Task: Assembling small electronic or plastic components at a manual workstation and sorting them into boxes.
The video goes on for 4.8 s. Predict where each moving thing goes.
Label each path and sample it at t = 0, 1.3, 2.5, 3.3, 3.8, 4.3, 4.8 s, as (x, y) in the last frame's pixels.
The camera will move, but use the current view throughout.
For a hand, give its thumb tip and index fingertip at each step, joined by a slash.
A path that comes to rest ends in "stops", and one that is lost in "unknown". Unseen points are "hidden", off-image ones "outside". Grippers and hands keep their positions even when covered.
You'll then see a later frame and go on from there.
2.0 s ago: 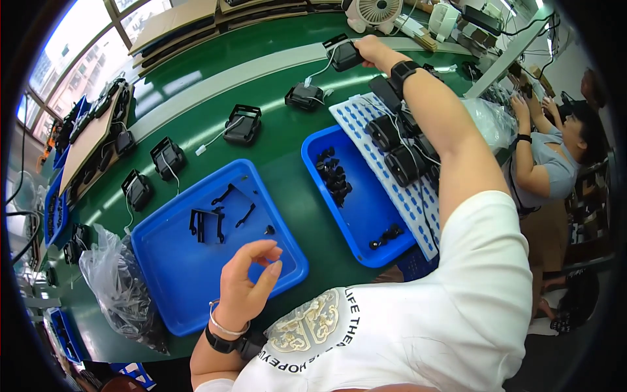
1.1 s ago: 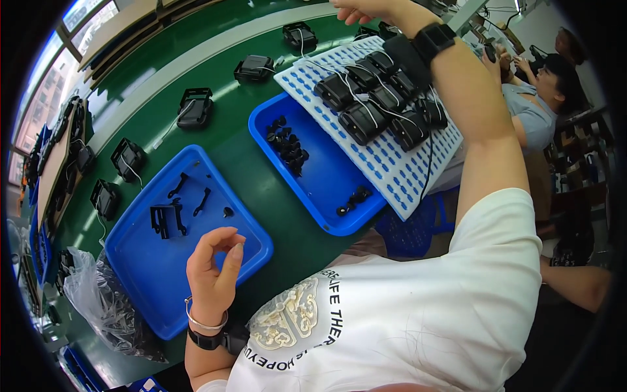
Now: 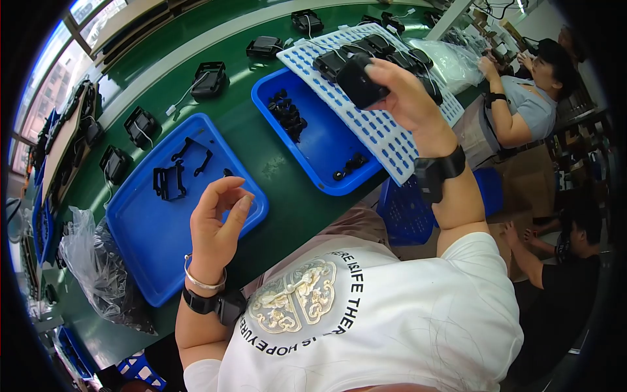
black speaker housing with white lead: (361, 81) (187, 209) (237, 213) (242, 203) (216, 188) (234, 193) (233, 196)
black U-shaped bracket: (194, 155) (190, 150) (277, 202) (276, 195) (224, 176) (255, 220) (259, 221)
left hand: (247, 202)/(240, 182) (163, 201)/(188, 182) (223, 198)/(228, 187) (229, 191)/(227, 179) (215, 192)/(199, 173) (229, 197)/(217, 176) (237, 198)/(224, 177)
right hand: (372, 70)/(356, 62) (218, 132)/(202, 141) (277, 198)/(260, 176) (280, 182)/(262, 164) (245, 198)/(236, 166) (298, 133)/(293, 123) (306, 133)/(301, 124)

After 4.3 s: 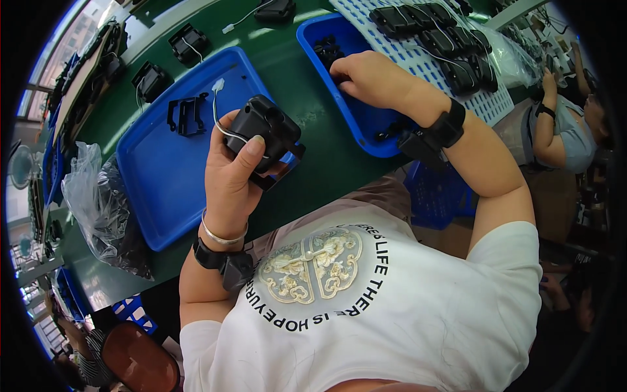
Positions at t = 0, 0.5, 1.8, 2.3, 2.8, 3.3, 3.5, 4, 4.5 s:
black speaker housing with white lead: (263, 132) (265, 134) (283, 149) (279, 148) (275, 147) (281, 148) (274, 144) (279, 147) (279, 147)
black U-shaped bracket: (281, 169) (287, 170) (304, 187) (300, 185) (296, 184) (300, 187) (294, 184) (300, 184) (298, 186)
black thumb screw: hidden (347, 79) (321, 146) (313, 142) (312, 141) (318, 142) (310, 138) (316, 141) (316, 142)
left hand: (256, 137)/(245, 113) (266, 139)/(252, 115) (307, 169)/(272, 128) unknown
right hand: (343, 83)/(339, 73) (354, 84)/(350, 73) (313, 132)/(320, 133) (317, 145)/(320, 134) (319, 135)/(323, 136) (316, 132)/(317, 130) (315, 139)/(314, 129) (317, 146)/(317, 133) (321, 153)/(320, 133)

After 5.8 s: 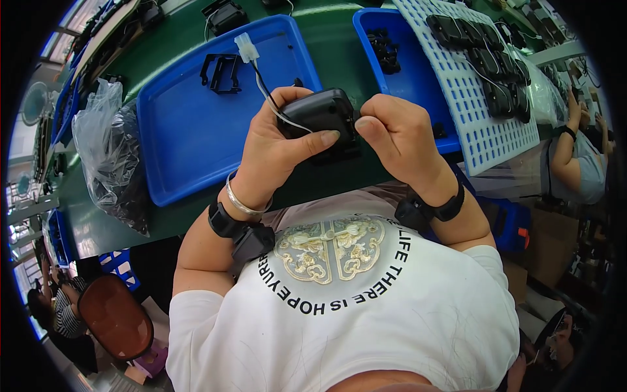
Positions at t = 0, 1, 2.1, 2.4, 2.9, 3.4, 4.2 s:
black speaker housing with white lead: (316, 119) (326, 137) (303, 103) (301, 101) (298, 98) (300, 96) hidden
black U-shaped bracket: (335, 154) (347, 171) (333, 122) (332, 119) (330, 115) (338, 102) hidden
black thumb screw: (359, 122) (332, 130) (314, 90) (312, 87) (308, 83) (313, 82) (311, 88)
left hand: (333, 136)/(313, 96) (346, 164)/(334, 132) (320, 111)/(298, 99) unknown
right hand: (354, 122)/(366, 117) (336, 112)/(352, 96) (342, 168)/(329, 99) (333, 176)/(317, 107) (321, 150)/(317, 85) (324, 110)/(328, 67) (330, 105)/(320, 91)

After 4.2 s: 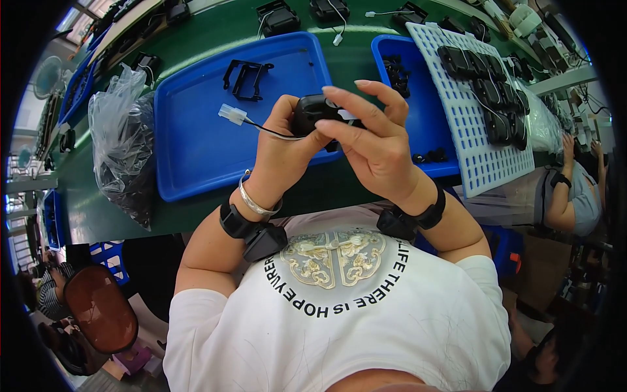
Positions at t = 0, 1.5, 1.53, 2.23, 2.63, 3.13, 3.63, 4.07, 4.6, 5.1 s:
black speaker housing with white lead: hidden (327, 136) (325, 135) (324, 124) (325, 133) (323, 125) (326, 127) (321, 124) (328, 131) (323, 122)
black U-shaped bracket: hidden (352, 146) (351, 145) (353, 142) (348, 105) (319, 85) (322, 90) stops
black thumb screw: (330, 105) (341, 126) (342, 125) (339, 97) hidden hidden hidden hidden hidden hidden
black thumb screw: hidden hidden hidden hidden (409, 89) (363, 131) stops
right hand: (346, 122)/(339, 109) (342, 139)/(347, 108) (343, 139)/(348, 108) (408, 93)/(408, 80) (412, 94)/(414, 83) (369, 140)/(368, 121) (362, 134)/(368, 123) (355, 130)/(362, 129) (362, 138)/(368, 128) (368, 120)/(365, 129)

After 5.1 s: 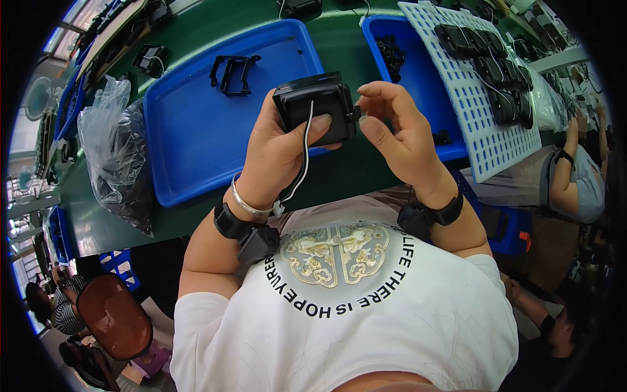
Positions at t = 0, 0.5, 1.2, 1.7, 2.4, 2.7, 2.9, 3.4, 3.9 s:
black speaker housing with white lead: (315, 112) (314, 113) (314, 114) (315, 113) (303, 106) (319, 113) (336, 120) (303, 127) (329, 137)
black U-shaped bracket: (309, 81) (310, 86) (311, 92) (312, 96) (292, 88) (318, 93) (339, 103) (294, 111) (327, 127)
black thumb screw: (357, 113) (357, 111) (352, 111) (354, 111) (345, 100) (344, 103) (343, 106) (342, 112) (368, 123)
right hand: (362, 106)/(360, 115) (364, 110)/(363, 118) (352, 106)/(352, 101) (355, 104)/(352, 106) (350, 100)/(343, 102) (364, 104)/(337, 111) (376, 103)/(349, 109) (351, 110)/(332, 101) (365, 109)/(343, 105)

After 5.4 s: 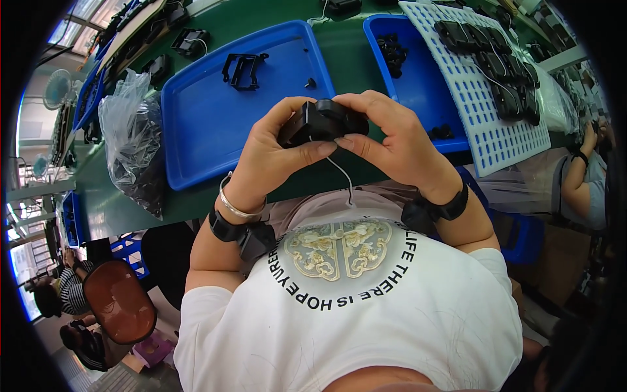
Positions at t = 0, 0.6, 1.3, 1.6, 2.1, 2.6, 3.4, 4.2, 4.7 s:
black speaker housing with white lead: (321, 123) (316, 124) (303, 105) (298, 98) (291, 98) (289, 99) (311, 129) (315, 110) (319, 111)
black U-shaped bracket: (299, 124) (306, 138) (293, 121) (287, 115) (280, 115) (280, 114) (302, 125) (316, 73) (320, 76)
black thumb screw: (339, 113) (332, 117) (310, 99) (299, 90) (295, 89) (293, 89) (325, 114) hidden hidden
right hand: (343, 144)/(337, 104) (337, 133)/(335, 103) (312, 164)/(315, 100) (310, 163)/(312, 96) (315, 151)/(314, 84) (313, 166)/(304, 95) (339, 116)/(323, 96) (349, 104)/(334, 85) (356, 99)/(336, 88)

